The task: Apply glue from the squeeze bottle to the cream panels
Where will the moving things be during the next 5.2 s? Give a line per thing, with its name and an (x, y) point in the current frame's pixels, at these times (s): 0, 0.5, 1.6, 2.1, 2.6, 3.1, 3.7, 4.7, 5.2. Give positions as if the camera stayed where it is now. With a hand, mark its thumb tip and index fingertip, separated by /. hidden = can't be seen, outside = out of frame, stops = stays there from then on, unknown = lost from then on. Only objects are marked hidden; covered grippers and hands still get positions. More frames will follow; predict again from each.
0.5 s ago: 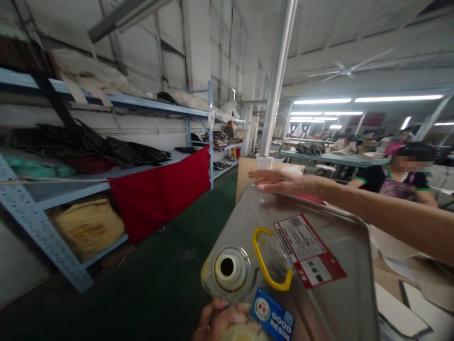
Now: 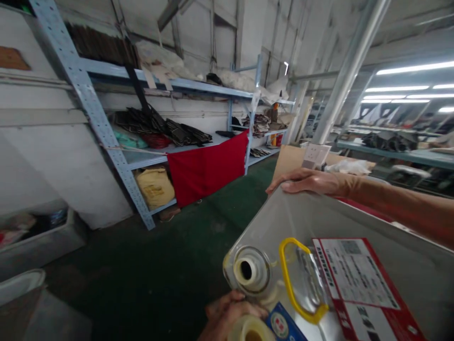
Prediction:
orange and white metal glue can with yellow handle: (333, 270) (298, 261) hidden (243, 318) (218, 336) (224, 334) outside outside outside
right hand: (282, 186)/(270, 191) (273, 189)/(267, 194) unknown

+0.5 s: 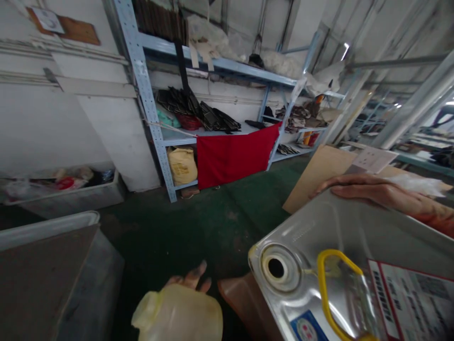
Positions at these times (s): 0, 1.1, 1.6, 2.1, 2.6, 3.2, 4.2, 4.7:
translucent plastic squeeze bottle: (181, 315) (209, 310) (205, 314) (203, 322) (203, 324) (201, 327) (198, 337) (200, 337)
orange and white metal glue can with yellow handle: (351, 275) hidden (281, 309) (255, 315) (255, 315) (240, 330) (227, 337) (226, 333)
left hand: (207, 297)/(198, 268) (214, 324)/(204, 288) (206, 328)/(198, 295) (201, 338)/(192, 303) (203, 340)/(192, 308) outside/(191, 312) outside/(188, 321) outside/(190, 322)

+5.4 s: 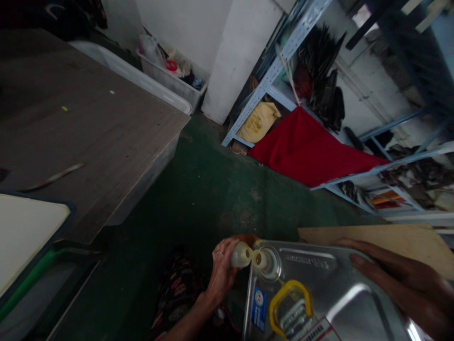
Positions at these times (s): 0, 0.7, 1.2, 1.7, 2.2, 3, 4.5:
right hand: (348, 256)/(337, 245) (348, 256)/(334, 245) (348, 255)/(334, 245) (347, 256)/(333, 245) (343, 254)/(331, 244) (341, 253)/(329, 243) (337, 254)/(324, 243)

